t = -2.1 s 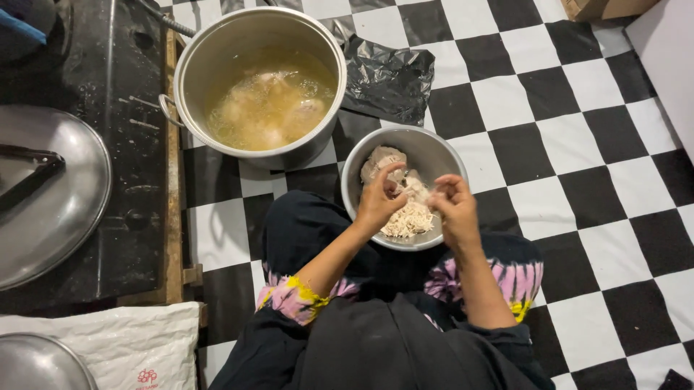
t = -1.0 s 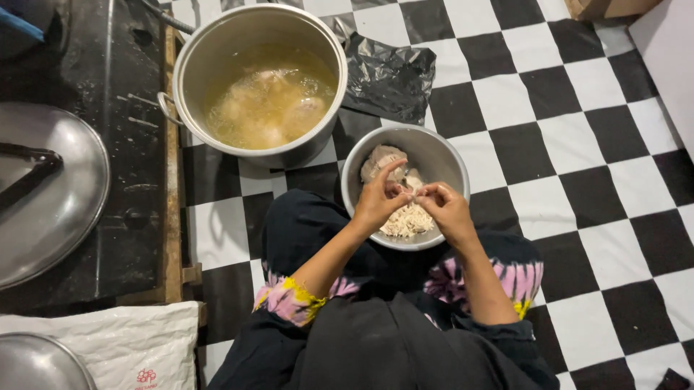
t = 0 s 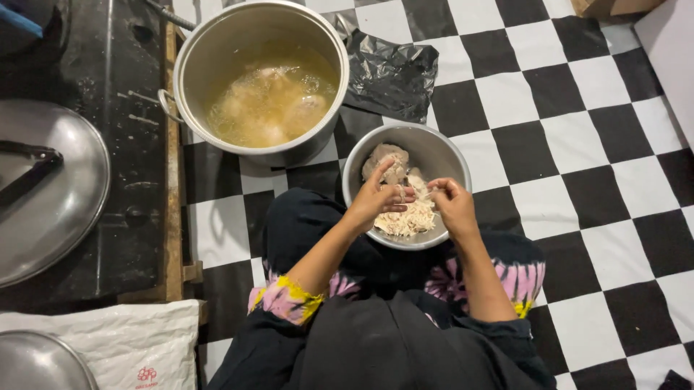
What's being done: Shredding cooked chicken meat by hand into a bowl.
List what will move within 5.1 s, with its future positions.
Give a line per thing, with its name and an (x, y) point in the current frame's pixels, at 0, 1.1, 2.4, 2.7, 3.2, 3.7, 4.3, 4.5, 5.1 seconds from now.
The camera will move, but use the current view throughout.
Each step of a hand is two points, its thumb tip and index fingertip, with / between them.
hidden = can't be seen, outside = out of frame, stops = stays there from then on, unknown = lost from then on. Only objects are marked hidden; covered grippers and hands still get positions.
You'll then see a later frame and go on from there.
left hand: (397, 190)/(390, 160) (418, 208)/(413, 192) (411, 202)/(399, 167) (407, 201)/(398, 165) (409, 199)/(398, 163) (410, 200)/(401, 163) (401, 204)/(404, 189) (384, 218)/(387, 215) (389, 226)/(392, 212)
right hand: (432, 197)/(428, 186) (420, 194)/(431, 187) (424, 198)/(428, 185) (412, 202)/(415, 192) (414, 201)/(417, 193) (417, 201)/(417, 191) (437, 201)/(433, 190) (429, 209)/(425, 195) (424, 217)/(421, 210)

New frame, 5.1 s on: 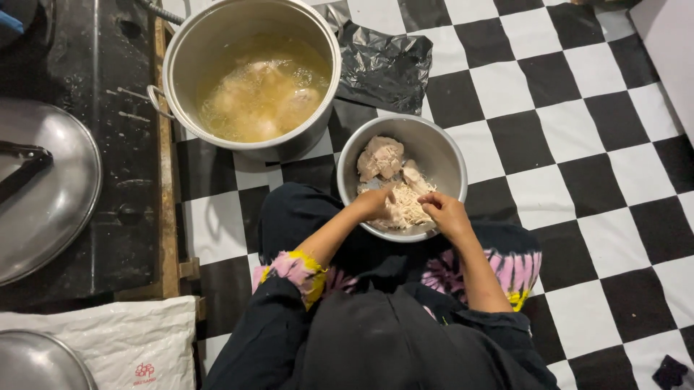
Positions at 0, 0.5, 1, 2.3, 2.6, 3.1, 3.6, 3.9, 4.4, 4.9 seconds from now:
small piece of cooked chicken: (390, 198) (409, 195) (406, 192) (407, 181) (409, 186) (410, 189) (408, 188) (394, 182) (404, 181) (407, 179)
left hand: (389, 218)/(391, 204) (403, 198)/(406, 185) (403, 195)/(402, 183) (407, 186)/(405, 173) (412, 195)/(409, 176) (410, 197)/(409, 179) (409, 197)/(408, 169) (399, 187)/(398, 172) (410, 188)/(409, 169) (410, 188)/(409, 167)
right hand: (424, 209)/(421, 201) (420, 198)/(422, 185) (415, 192)/(414, 185) (420, 192)/(420, 185) (419, 192)/(420, 181) (417, 190)/(421, 181) (410, 197)/(419, 184) (420, 197)/(424, 191) (427, 188)/(420, 180) (428, 185)/(425, 177)

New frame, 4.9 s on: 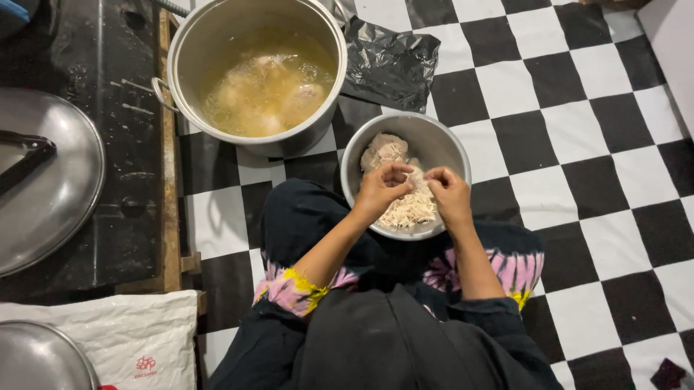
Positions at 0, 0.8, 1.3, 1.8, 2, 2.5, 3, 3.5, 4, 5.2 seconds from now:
left hand: (412, 188)/(411, 168) (412, 195)/(412, 174) (407, 192)/(408, 177) (411, 190)/(410, 169) (416, 190)/(413, 169) (415, 194)/(413, 168) (415, 191)/(407, 156) (416, 192)/(406, 154) stops
right hand: (430, 185)/(427, 178) (416, 192)/(419, 180) (416, 189)/(422, 178) (414, 192)/(419, 182) (426, 188)/(423, 176) stops

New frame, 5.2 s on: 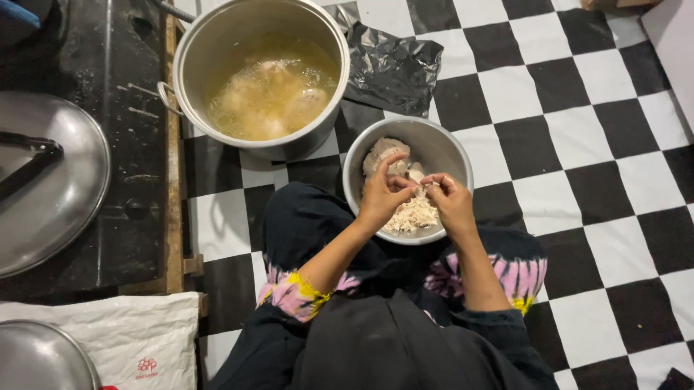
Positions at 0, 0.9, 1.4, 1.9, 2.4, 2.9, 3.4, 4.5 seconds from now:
left hand: (413, 191)/(403, 155) (404, 211)/(409, 193) (405, 193)/(410, 169) (388, 199)/(388, 190) (388, 195)/(397, 187) (385, 194)/(385, 182) (380, 196)/(386, 185) (395, 201)/(393, 172)
right hand: (430, 191)/(424, 183) (444, 201)/(437, 196) (433, 197)/(429, 186) (402, 211)/(403, 208) (405, 201)/(403, 193) (406, 205)/(410, 202) (394, 204)/(398, 203) (411, 202)/(410, 196)

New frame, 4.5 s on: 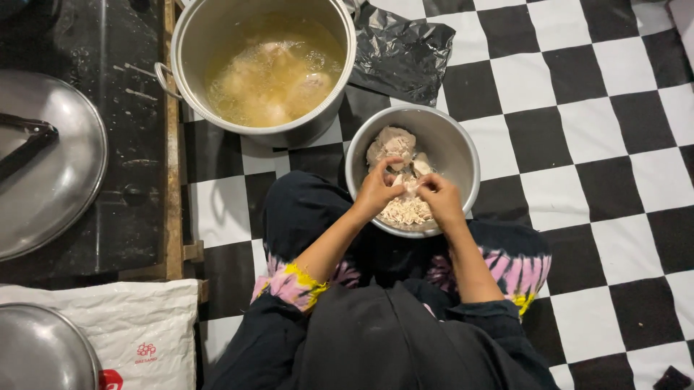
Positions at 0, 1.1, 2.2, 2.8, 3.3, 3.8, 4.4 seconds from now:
small piece of cooked chicken: (408, 185) (395, 180) (411, 178) (413, 180) (419, 175) (413, 178) (414, 178)
left hand: (402, 190)/(401, 160) (400, 187)/(402, 162) (409, 185)/(398, 151) (413, 188)/(400, 152) stops
right hand: (418, 192)/(418, 185) (414, 200)/(417, 200) (412, 190)/(422, 184) (425, 188)/(426, 176) (421, 190)/(434, 166) (421, 190)/(423, 181) (422, 189)/(425, 181)

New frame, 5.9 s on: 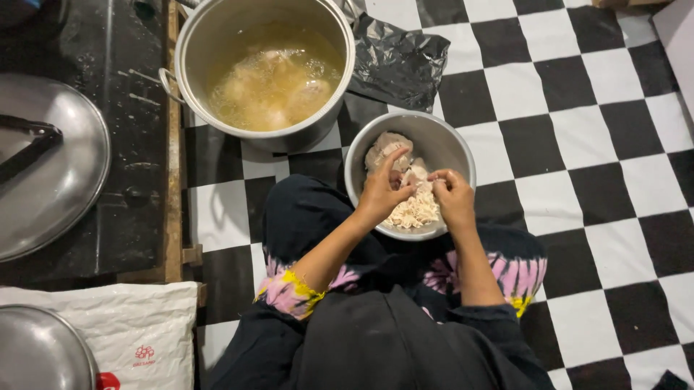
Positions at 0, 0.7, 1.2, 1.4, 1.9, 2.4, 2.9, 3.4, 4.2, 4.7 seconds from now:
right hand: (437, 187)/(431, 181) (412, 193)/(414, 182) (414, 190)/(420, 182) (435, 182)/(429, 176) (441, 183)/(435, 178) (438, 189)/(433, 181) (418, 194)/(423, 184) (430, 187)/(432, 176) (427, 192)/(424, 184) (417, 192)/(420, 184)

